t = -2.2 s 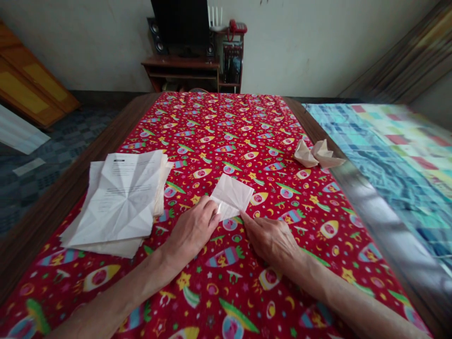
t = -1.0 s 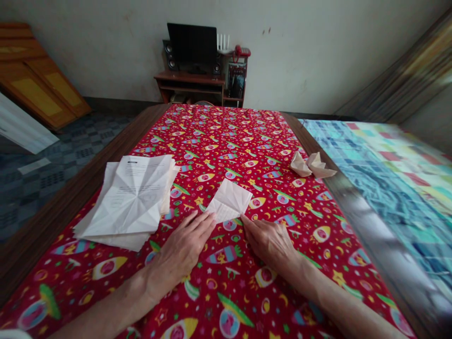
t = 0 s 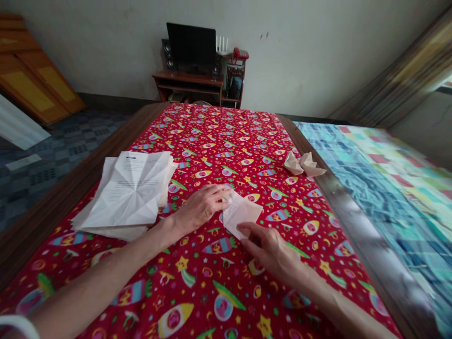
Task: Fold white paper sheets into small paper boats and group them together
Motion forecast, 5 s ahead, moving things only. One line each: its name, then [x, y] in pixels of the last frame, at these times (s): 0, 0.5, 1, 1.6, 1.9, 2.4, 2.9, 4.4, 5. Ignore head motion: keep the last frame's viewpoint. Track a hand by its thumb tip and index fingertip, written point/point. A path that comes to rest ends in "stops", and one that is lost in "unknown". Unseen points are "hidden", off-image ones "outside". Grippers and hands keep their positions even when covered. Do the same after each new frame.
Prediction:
folded white paper: [240, 213] [238, 212] [234, 215] [233, 212] [232, 211] [232, 210] [232, 210] [235, 213] [237, 218]
left hand: [222, 207]/[230, 206] [208, 227]/[230, 219] [214, 208]/[230, 204] [208, 229]/[226, 220] [209, 231]/[227, 222] [212, 234]/[229, 226] [213, 234]/[231, 225] [225, 220]/[226, 223] [226, 220]/[246, 196]
right hand: [246, 240]/[238, 230] [246, 247]/[238, 235] [237, 239]/[234, 238] [239, 225]/[246, 235] [238, 223]/[246, 231] [239, 222]/[247, 230] [240, 222]/[246, 224] [247, 227]/[252, 230] [250, 233]/[254, 221]

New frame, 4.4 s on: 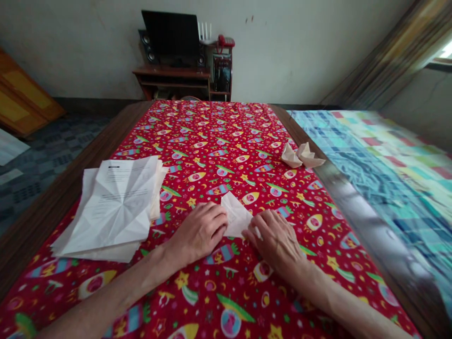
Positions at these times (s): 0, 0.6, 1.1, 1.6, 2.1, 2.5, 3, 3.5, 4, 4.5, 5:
folded white paper: [235, 217] [238, 221] [233, 212] [233, 210] [232, 211] [232, 210] [233, 210] [233, 209] [236, 209] [233, 206] [233, 210]
left hand: [225, 226]/[226, 228] [226, 224]/[245, 196] [220, 213]/[224, 194] [223, 206]/[221, 205] [221, 207]/[216, 207] [219, 207]/[216, 208] [217, 212]/[215, 217] [213, 218]/[222, 212] [232, 229]/[239, 209] [239, 235]/[246, 215] [225, 238]/[233, 217]
right hand: [249, 231]/[255, 232] [253, 236]/[256, 223] [248, 204]/[249, 203] [241, 205]/[243, 201] [243, 201]/[244, 202] [245, 201]/[245, 201] [250, 201]/[246, 205] [253, 204]/[245, 206] [258, 209]/[244, 208] [253, 218]/[238, 209] [254, 225]/[245, 208]

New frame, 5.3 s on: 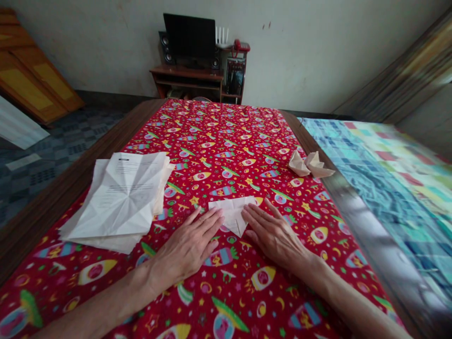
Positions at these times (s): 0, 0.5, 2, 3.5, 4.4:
folded white paper: [234, 213] [234, 213] [240, 195] [231, 203] [231, 202]
left hand: [215, 241]/[227, 222] [214, 234]/[225, 222] [222, 199]/[231, 194] [211, 204]/[211, 207] [213, 201]/[209, 205]
right hand: [248, 232]/[240, 216] [258, 226]/[251, 212] [256, 203]/[249, 204] [252, 208]/[254, 215] [251, 204]/[256, 212]

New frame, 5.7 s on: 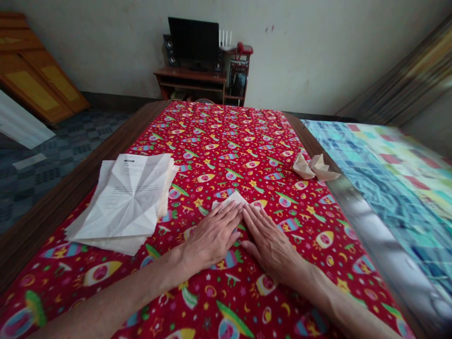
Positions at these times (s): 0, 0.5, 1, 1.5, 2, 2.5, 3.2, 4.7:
folded white paper: [234, 201] [235, 205] [233, 204] [233, 202] [232, 200] [231, 191] [233, 205] [231, 214]
left hand: [240, 233]/[247, 213] [218, 229]/[226, 212] [211, 210]/[221, 202] [220, 212]/[229, 201] [223, 206]/[228, 202] [226, 204]/[213, 176] [225, 208]/[231, 184] [221, 214]/[230, 199]
right hand: [243, 241]/[241, 212] [254, 235]/[248, 212] [247, 215]/[245, 212] [244, 210]/[243, 212] [240, 210]/[237, 209] [243, 200]/[240, 200] [240, 204]/[239, 204] [243, 213]/[238, 212]

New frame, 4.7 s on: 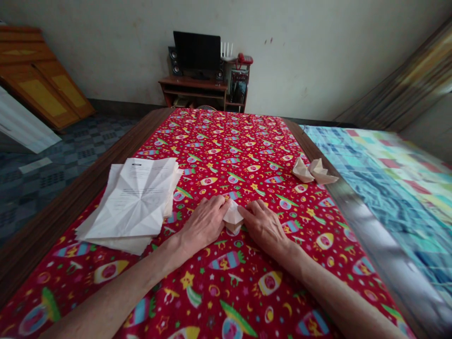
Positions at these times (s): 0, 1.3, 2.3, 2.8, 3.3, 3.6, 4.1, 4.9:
left hand: [223, 216]/[233, 202] [223, 213]/[219, 217] [224, 211]/[221, 207] [230, 231]/[237, 216] [228, 231]/[237, 215] [229, 231]/[237, 217] [228, 231]/[237, 216] [213, 231]/[224, 218]
right hand: [245, 215]/[240, 214] [244, 214]/[246, 220] [242, 210]/[248, 215] [241, 210]/[247, 215] [242, 210]/[248, 216] [241, 209]/[247, 215] [239, 240]/[230, 219] [247, 236]/[238, 219]

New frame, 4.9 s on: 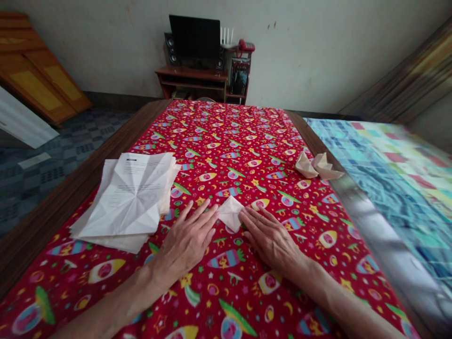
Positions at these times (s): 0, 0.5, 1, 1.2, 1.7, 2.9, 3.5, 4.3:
folded white paper: [230, 213] [231, 213] [238, 205] [240, 204] [229, 214] [229, 214] [227, 211] [228, 208]
left hand: [212, 229]/[223, 215] [223, 207]/[218, 213] [226, 194]/[230, 196] [232, 207]/[229, 186] [221, 212]/[229, 190] [221, 224]/[226, 220] [213, 219]/[220, 219] [217, 208]/[214, 213]
right hand: [247, 234]/[238, 216] [244, 221]/[238, 215] [242, 204]/[240, 207] [247, 196]/[244, 202] [241, 213]/[238, 214] [246, 225]/[236, 221] [240, 222]/[236, 224] [239, 211]/[244, 217]

